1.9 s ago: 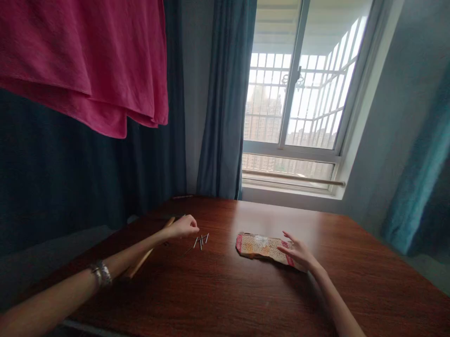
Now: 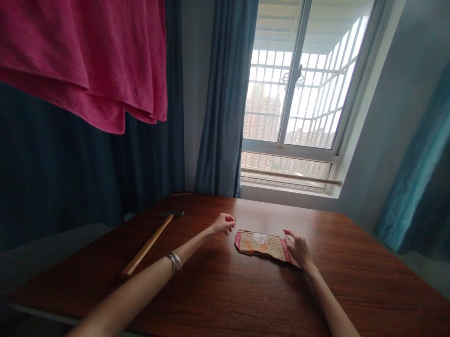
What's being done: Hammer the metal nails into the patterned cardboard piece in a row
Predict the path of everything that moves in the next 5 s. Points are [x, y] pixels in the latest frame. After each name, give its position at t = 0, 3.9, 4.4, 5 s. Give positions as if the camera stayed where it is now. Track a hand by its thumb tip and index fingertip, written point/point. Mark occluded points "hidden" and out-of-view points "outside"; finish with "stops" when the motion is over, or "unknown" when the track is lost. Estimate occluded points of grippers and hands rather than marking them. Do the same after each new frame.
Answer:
wooden-handled hammer: [153, 241] [261, 210] [302, 227] [290, 231]
metal nail: [233, 223] hidden hidden [265, 231]
left hand: [236, 224]/[235, 226] [265, 235]/[266, 235] [263, 232]/[265, 232] [263, 232]/[265, 232]
right hand: [287, 237]/[282, 231] [264, 219]/[258, 227] [305, 231]/[299, 237] [294, 237]/[288, 242]

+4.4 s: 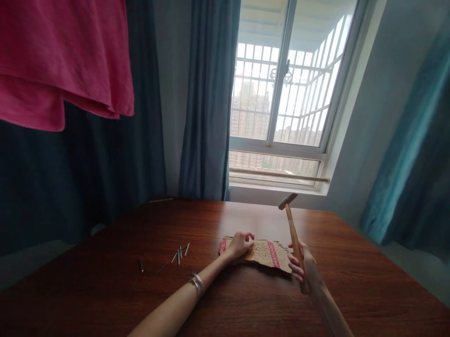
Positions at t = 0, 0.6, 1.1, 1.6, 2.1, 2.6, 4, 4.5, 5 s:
wooden-handled hammer: [294, 237] [282, 242] [279, 251] [279, 257] [276, 258] [277, 259] [275, 261] stops
right hand: [297, 240]/[291, 247] [285, 247]/[279, 253] [283, 256]/[274, 257] [287, 272]/[281, 257] [281, 269]/[277, 255] [283, 268]/[278, 254] [280, 271]/[276, 257] stops

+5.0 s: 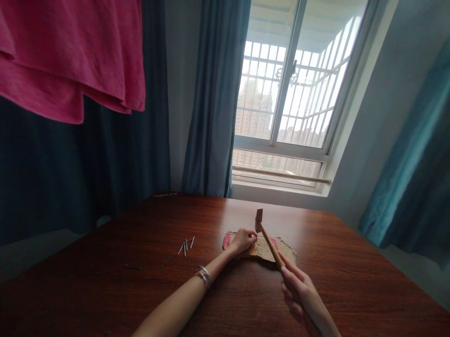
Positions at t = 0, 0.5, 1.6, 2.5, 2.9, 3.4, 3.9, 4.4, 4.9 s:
wooden-handled hammer: [276, 256] [301, 253] [309, 258] [307, 259] [314, 273] stops
metal nail: [131, 267] [131, 267] [131, 267] [131, 267] [131, 267] [131, 267] [131, 267] [137, 262] [142, 258]
left hand: [256, 237]/[258, 238] [253, 235]/[256, 228] [251, 260]/[254, 236] [249, 260]/[253, 234] [250, 262]/[254, 234] [250, 259]/[253, 230] [176, 249]/[161, 256] [148, 264]/[131, 269] [137, 261]/[137, 257]
right hand: [282, 265]/[279, 253] [301, 266]/[304, 251] [311, 268]/[313, 264] [310, 268]/[313, 257] [271, 243]/[266, 237] [268, 246]/[264, 240] stops

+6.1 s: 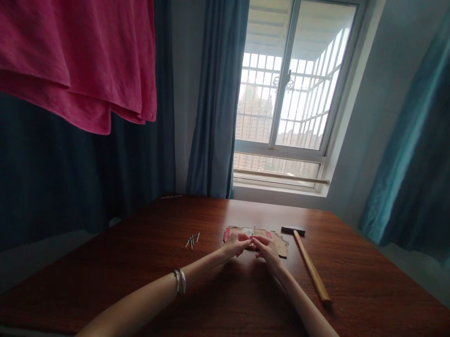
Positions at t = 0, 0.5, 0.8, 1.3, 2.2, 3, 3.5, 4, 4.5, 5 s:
wooden-handled hammer: [309, 263] [309, 263] [309, 263] [309, 263] [309, 263] [309, 263] [307, 259] [294, 252] [280, 244] [279, 243]
metal nail: [251, 241] [260, 226] [257, 226] [256, 229] stops
left hand: [252, 240]/[251, 245] [246, 216]/[247, 218] [248, 214]/[251, 214] unknown
right hand: [254, 239]/[250, 239] [262, 223]/[260, 224] [259, 223]/[257, 224] [259, 226]/[256, 227] [258, 229]/[255, 229] [263, 228]/[259, 228] [308, 265]/[317, 263] unknown

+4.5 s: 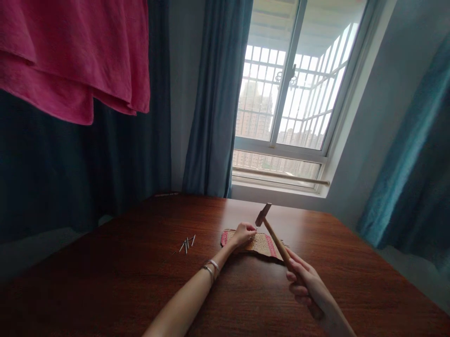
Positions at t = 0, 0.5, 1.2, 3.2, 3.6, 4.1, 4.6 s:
wooden-handled hammer: [283, 252] [282, 250] [280, 248] [309, 260] [313, 262] [311, 263] [310, 265]
left hand: [256, 232]/[256, 232] [256, 232]/[256, 232] [255, 233]/[257, 233] [247, 230]/[254, 224] stops
right hand: [289, 259]/[285, 248] [287, 256]/[283, 245] [284, 255]/[282, 244] [311, 269]/[311, 260] [317, 272]/[317, 265] [314, 272]/[314, 271] [314, 278]/[315, 276]

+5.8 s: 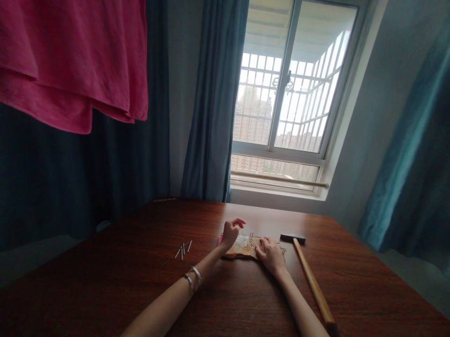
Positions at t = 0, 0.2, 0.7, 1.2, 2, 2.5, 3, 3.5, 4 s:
metal nail: [165, 262] [166, 261] [167, 259] [169, 256] [246, 244] [255, 239] [255, 234] [253, 237] [253, 238]
left hand: [237, 228]/[245, 225] [219, 227]/[225, 228] [163, 259]/[161, 257] [165, 260]/[165, 258] [249, 242]/[247, 246] [243, 236]/[243, 238] [243, 230]/[247, 222] [247, 234]/[251, 226] [254, 237]/[255, 232]
right hand: [259, 246]/[260, 241] [259, 246]/[260, 241] [259, 246]/[260, 241] [259, 246]/[260, 241] [249, 243]/[246, 243] [254, 241]/[253, 239] [257, 232]/[255, 232] [256, 236]/[252, 235] [255, 237]/[253, 237]

